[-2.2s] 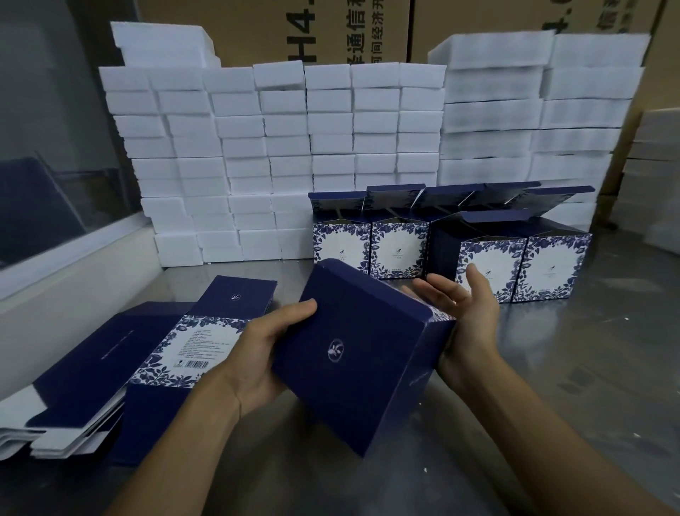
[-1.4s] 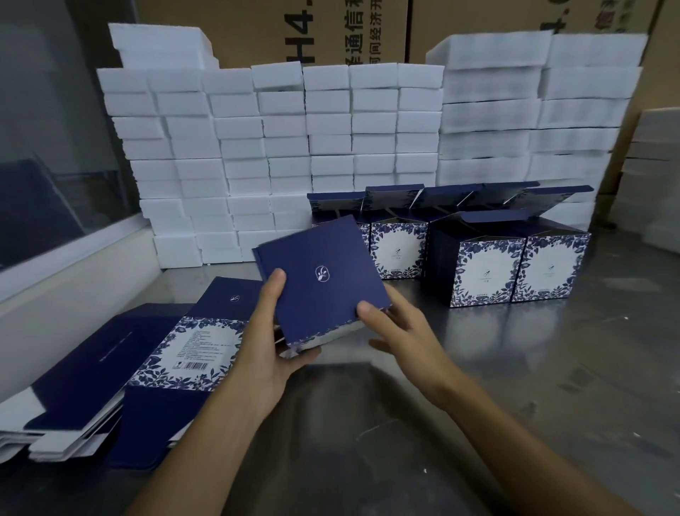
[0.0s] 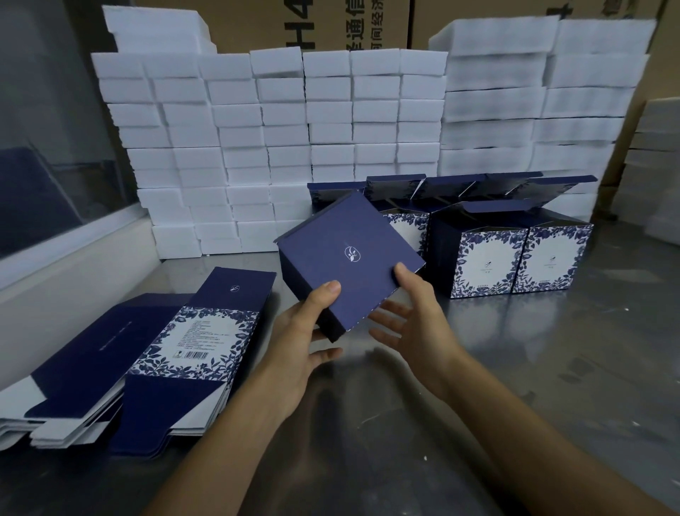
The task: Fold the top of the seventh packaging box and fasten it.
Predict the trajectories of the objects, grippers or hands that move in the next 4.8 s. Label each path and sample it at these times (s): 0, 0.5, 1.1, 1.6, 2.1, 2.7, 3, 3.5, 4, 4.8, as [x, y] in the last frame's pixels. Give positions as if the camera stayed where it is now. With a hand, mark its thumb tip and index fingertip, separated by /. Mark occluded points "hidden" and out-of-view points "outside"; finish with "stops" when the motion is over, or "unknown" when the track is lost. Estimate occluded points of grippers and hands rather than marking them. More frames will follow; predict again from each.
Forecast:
navy floral packaging box: [348, 264] [348, 261] [346, 278] [327, 280] [325, 277] [344, 310] [344, 312] [354, 301] [353, 302] [351, 308]
left hand: [338, 282]/[343, 276] [325, 279]/[326, 274] [299, 251]/[310, 249] [325, 265]/[281, 258] [312, 282]/[280, 255] [321, 303]/[315, 254] [317, 307]/[330, 267] [347, 294]/[350, 274] [342, 289]/[346, 277] [323, 284]/[330, 278]
right hand: [392, 270]/[384, 272] [393, 272]/[392, 265] [389, 278]/[364, 287] [363, 292]/[346, 318] [369, 287]/[396, 268] [368, 286]/[381, 247] [363, 306]/[357, 259] [351, 294]/[348, 274] [358, 291]/[357, 277] [381, 284]/[372, 274]

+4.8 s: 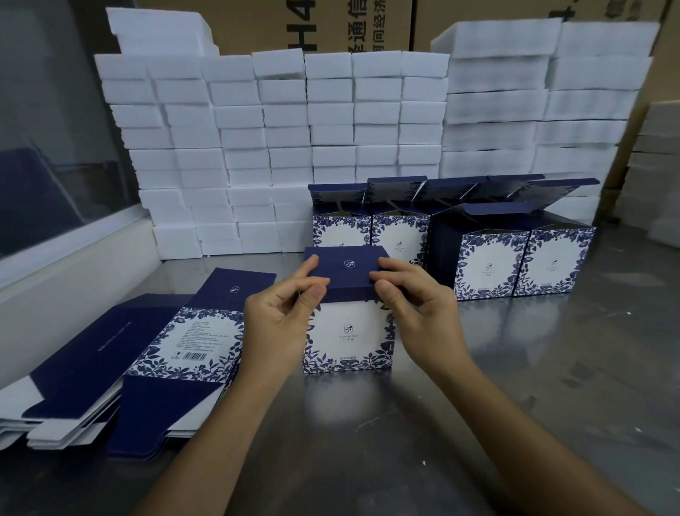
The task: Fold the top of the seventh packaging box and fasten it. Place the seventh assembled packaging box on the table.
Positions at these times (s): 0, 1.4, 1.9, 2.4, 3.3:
navy floral packaging box: [348, 311] [425, 254] [417, 259] stops
navy floral packaging box: [186, 345] [186, 345] [186, 345] [186, 353] [281, 310]
left hand: [322, 286]/[329, 280] [378, 263]/[390, 225] [325, 311]/[312, 302] [253, 329]/[218, 323] [330, 346]/[350, 283]
right hand: [380, 286]/[371, 276] [420, 310]/[413, 310] [416, 311]/[411, 313] [411, 319]/[404, 321] [358, 294]/[335, 308]

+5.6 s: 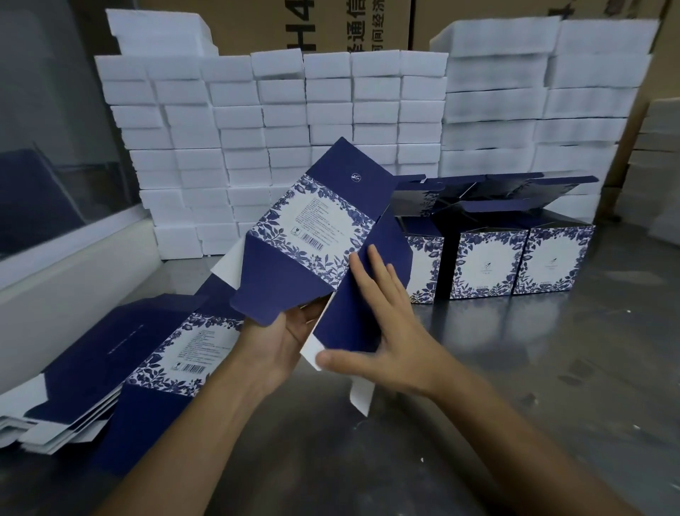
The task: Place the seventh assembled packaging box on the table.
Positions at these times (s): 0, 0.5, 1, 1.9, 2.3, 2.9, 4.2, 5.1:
navy floral packaging box: [324, 255] [305, 214] [309, 259] [308, 276] [308, 278] [326, 275] [341, 259] [340, 265]
left hand: [297, 269]/[328, 261] [269, 269]/[282, 249] [241, 252]/[230, 299] [255, 278]/[259, 268] [254, 270]/[271, 307] [279, 274]/[283, 298] [321, 300]/[315, 336] [314, 303]/[310, 337]
right hand: [319, 360]/[352, 250] [345, 303]/[372, 233] [395, 261]/[398, 244] [364, 296]/[359, 284] [358, 297]/[361, 276] [374, 289]/[408, 301] [354, 292]/[352, 331] [384, 286]/[378, 321]

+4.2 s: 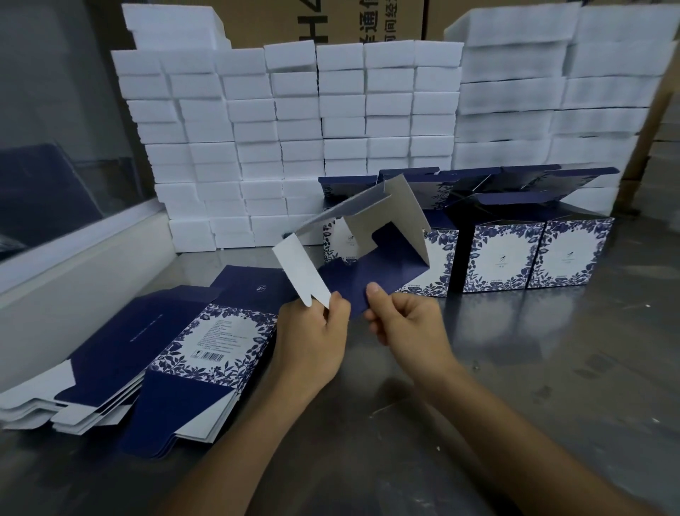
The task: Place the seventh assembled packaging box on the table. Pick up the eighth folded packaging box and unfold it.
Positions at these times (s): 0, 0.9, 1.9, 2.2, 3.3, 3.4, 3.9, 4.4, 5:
navy floral packaging box: [358, 250] [356, 256] [350, 265] [346, 283] [337, 296] [332, 295] [320, 283] [318, 275] [352, 288]
left hand: [337, 291]/[330, 327] [330, 294]/[325, 327] [319, 297]/[311, 318] [326, 272]/[299, 233] [291, 246]/[300, 277] [278, 245]/[291, 274] [255, 246]/[273, 282] [246, 245]/[266, 271] [318, 252]/[318, 269]
right hand: [369, 283]/[367, 322] [399, 279]/[393, 313] [393, 265]/[402, 216] [390, 264]/[382, 247] [379, 277]/[382, 272] [376, 277]/[380, 273] [380, 279]/[383, 260] [391, 280]/[390, 250] [376, 274]/[380, 232]

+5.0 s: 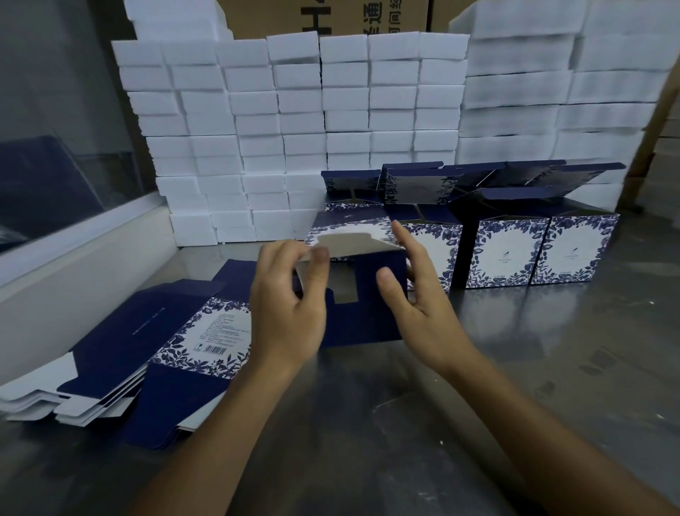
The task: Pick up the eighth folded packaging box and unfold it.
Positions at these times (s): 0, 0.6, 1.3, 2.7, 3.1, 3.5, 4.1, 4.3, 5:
navy floral packaging box: [356, 282] [362, 300] [375, 295] [382, 272] [374, 285] [363, 294] [360, 295] [360, 293] [350, 283]
left hand: [323, 245]/[322, 262] [313, 257]/[308, 286] [329, 269]/[317, 304] [338, 288]/[333, 229] [334, 269]/[325, 228] [337, 268]/[342, 255] [337, 267]/[346, 262] [328, 263]/[337, 256] [337, 275]/[297, 233]
right hand: [380, 267]/[385, 225] [400, 245]/[383, 256] [420, 241]/[413, 267] [433, 234]/[415, 234] [412, 252]/[410, 240] [368, 270]/[363, 258] [376, 273]/[374, 267] [391, 258]/[382, 255] [368, 296]/[391, 229]

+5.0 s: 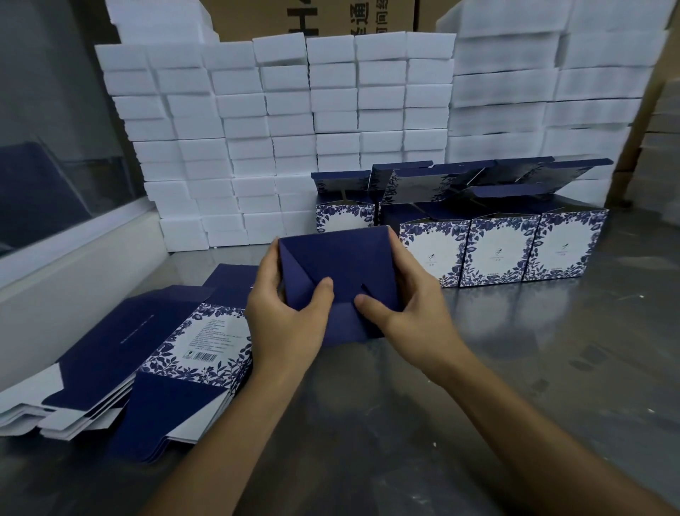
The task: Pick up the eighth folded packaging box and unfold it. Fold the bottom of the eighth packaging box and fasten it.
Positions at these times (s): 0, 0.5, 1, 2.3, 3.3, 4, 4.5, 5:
navy floral packaging box: [340, 285] [349, 292] [342, 276] [343, 264] [326, 264] [340, 270] [350, 276] [348, 264]
left hand: [326, 278]/[285, 236] [342, 289]/[292, 234] [337, 279]/[299, 236] [305, 266]/[303, 274] [347, 311]/[262, 236] [356, 325]/[280, 234] [364, 332]/[296, 233] [372, 324]/[288, 232]
right hand: [358, 298]/[380, 230] [364, 287]/[395, 232] [371, 262]/[385, 254] [397, 264]/[369, 255] [362, 269]/[361, 311] [387, 279]/[411, 305] [419, 279]/[431, 301] [405, 253]/[393, 272]

